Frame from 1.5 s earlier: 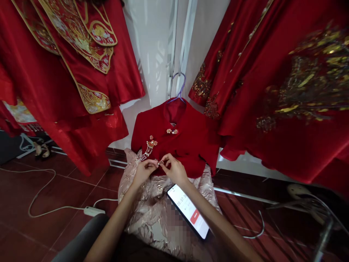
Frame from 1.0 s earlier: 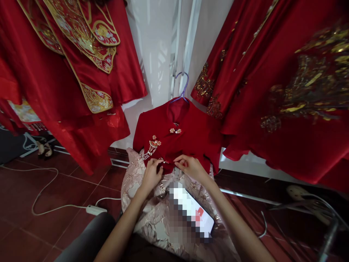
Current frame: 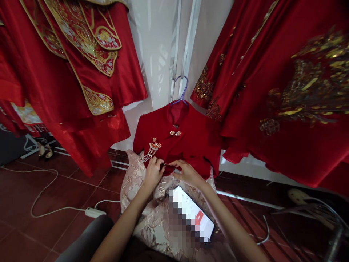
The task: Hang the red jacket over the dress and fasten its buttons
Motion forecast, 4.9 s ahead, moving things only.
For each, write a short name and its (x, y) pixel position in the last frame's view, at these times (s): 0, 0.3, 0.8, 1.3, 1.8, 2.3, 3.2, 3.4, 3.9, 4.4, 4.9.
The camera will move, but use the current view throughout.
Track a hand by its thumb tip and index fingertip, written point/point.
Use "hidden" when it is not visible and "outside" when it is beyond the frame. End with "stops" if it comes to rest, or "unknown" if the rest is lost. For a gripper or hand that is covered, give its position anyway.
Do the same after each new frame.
red jacket: (179, 140) (179, 139) (180, 139) (180, 140) (181, 139) (182, 140) (192, 142) (192, 143) (188, 140) (189, 118) (185, 123)
left hand: (163, 166)/(164, 164) (164, 166)/(165, 165) (166, 165)/(164, 164) (169, 164)/(168, 162) (157, 143)/(157, 144) (166, 141)/(165, 143) (180, 133)/(179, 133) (179, 134)/(178, 133) (173, 135)/(181, 132) (155, 124)/(155, 111) (139, 116)/(141, 115)
right hand: (173, 174)/(170, 166) (175, 172)/(172, 162) (169, 173)/(168, 161) (170, 170)/(172, 162) (172, 164)/(173, 162) (175, 161)/(176, 160) (188, 138)/(189, 137) (190, 134)/(190, 133) (175, 119)/(177, 113) (182, 125)/(197, 124) (211, 123)/(221, 130)

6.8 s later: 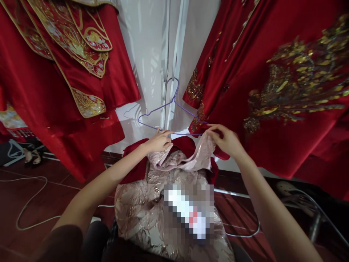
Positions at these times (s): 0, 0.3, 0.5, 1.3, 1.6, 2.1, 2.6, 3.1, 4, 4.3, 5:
red jacket: (136, 164) (136, 164) (136, 164) (136, 164) (136, 164) (136, 164) (136, 164) (133, 163) (154, 146) (161, 149) (158, 137)
pale pink brocade dress: (165, 189) (163, 189) (163, 189) (166, 191) (165, 189) (166, 188) (166, 188) (167, 189) (168, 190) (167, 192) (159, 205)
purple hanger: (174, 112) (174, 112) (174, 112) (177, 113) (177, 112) (177, 112) (177, 112) (177, 112) (175, 112) (175, 111) (173, 102)
left hand: (171, 144)/(171, 146) (169, 146)/(168, 149) (166, 147)/(165, 150) (166, 136)/(167, 140) (134, 131)/(135, 136) (133, 129)/(134, 133) (133, 127)/(135, 130) (135, 134)/(137, 134) (157, 110)/(157, 112) (164, 116)/(160, 117) (154, 120)/(149, 122)
right hand: (210, 133)/(208, 133) (225, 132)/(225, 132) (225, 132)/(224, 131) (209, 114)/(208, 115) (208, 115)/(208, 115) (210, 114)/(209, 115) (209, 114)/(209, 115) (208, 116)/(208, 116) (203, 119)/(204, 120) (202, 114)/(209, 122) unknown

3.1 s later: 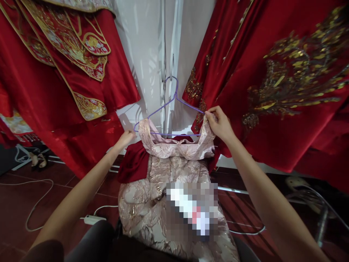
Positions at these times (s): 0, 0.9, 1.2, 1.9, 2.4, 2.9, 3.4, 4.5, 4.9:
red jacket: (134, 162) (148, 144) (157, 146) (157, 136) (161, 133) (165, 135) (166, 135) (166, 141) (167, 141)
pale pink brocade dress: (167, 186) (168, 187) (167, 189) (160, 203) stops
purple hanger: (175, 111) (173, 111) (173, 110) (172, 101) stops
left hand: (136, 134)/(138, 135) (156, 110)/(156, 112) (163, 115)/(159, 117) (154, 120)/(149, 122) (155, 122)/(152, 123) (156, 121)/(154, 121) (156, 121)/(154, 121) (164, 131)/(164, 130) (165, 127)/(161, 130)

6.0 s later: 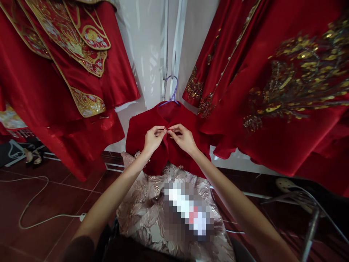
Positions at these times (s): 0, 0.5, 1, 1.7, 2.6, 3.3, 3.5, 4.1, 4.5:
left hand: (165, 132)/(164, 128) (170, 134)/(169, 132) (169, 135)/(170, 132) (162, 138)/(163, 138) (167, 147)/(170, 152) (157, 154)/(158, 152) (151, 146)/(151, 145) (150, 146)/(150, 141) (152, 143)/(151, 140)
right hand: (171, 133)/(170, 130) (171, 132)/(171, 129) (171, 133)/(171, 130) (185, 161)/(187, 150) (193, 177)/(186, 165) (159, 155)/(158, 152) (162, 153)/(162, 151) (156, 144)/(157, 143) (154, 142)/(154, 141)

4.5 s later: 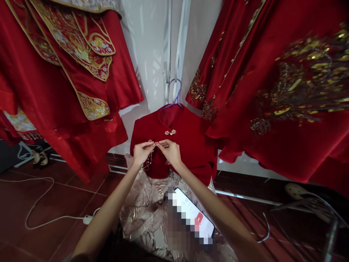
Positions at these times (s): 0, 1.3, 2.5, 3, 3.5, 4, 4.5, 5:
left hand: (155, 146)/(154, 143) (142, 160)/(145, 157) (161, 169)/(162, 170) (164, 169)/(165, 166) (162, 168)/(165, 166) (159, 171)/(161, 165) (162, 170)/(162, 169) (161, 170)/(162, 170)
right hand: (158, 145)/(158, 144) (174, 167)/(172, 165) (170, 176)/(170, 174) (168, 168)/(167, 167) (167, 167)/(166, 166) (170, 179)/(170, 167) (168, 171)/(168, 164) (165, 174)/(165, 167)

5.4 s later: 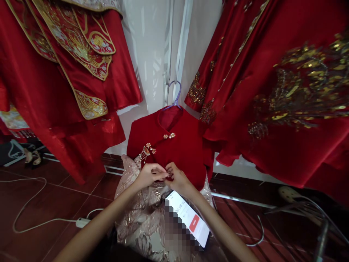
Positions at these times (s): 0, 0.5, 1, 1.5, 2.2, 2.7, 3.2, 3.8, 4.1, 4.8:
red jacket: (171, 145) (171, 146) (172, 146) (174, 146) (173, 143) (176, 127) (176, 140) (139, 173) stops
pale pink brocade dress: (157, 211) (157, 211) (157, 211) (157, 211) (157, 211) (157, 211) (157, 211) (170, 189) (169, 189) (165, 197)
left hand: (167, 173)/(165, 173) (153, 147)/(155, 150) (164, 148)/(162, 153) (175, 138)/(172, 137) (158, 130)/(162, 122) (136, 127)/(140, 121) (136, 146)/(134, 148) (150, 123)/(151, 125) (138, 126)/(138, 130) (173, 144)/(173, 145)
right hand: (166, 180)/(166, 171) (167, 176)/(169, 171) (169, 181)/(172, 175) (183, 184)/(183, 179) (168, 121)/(187, 119) (193, 125)/(204, 124) unknown

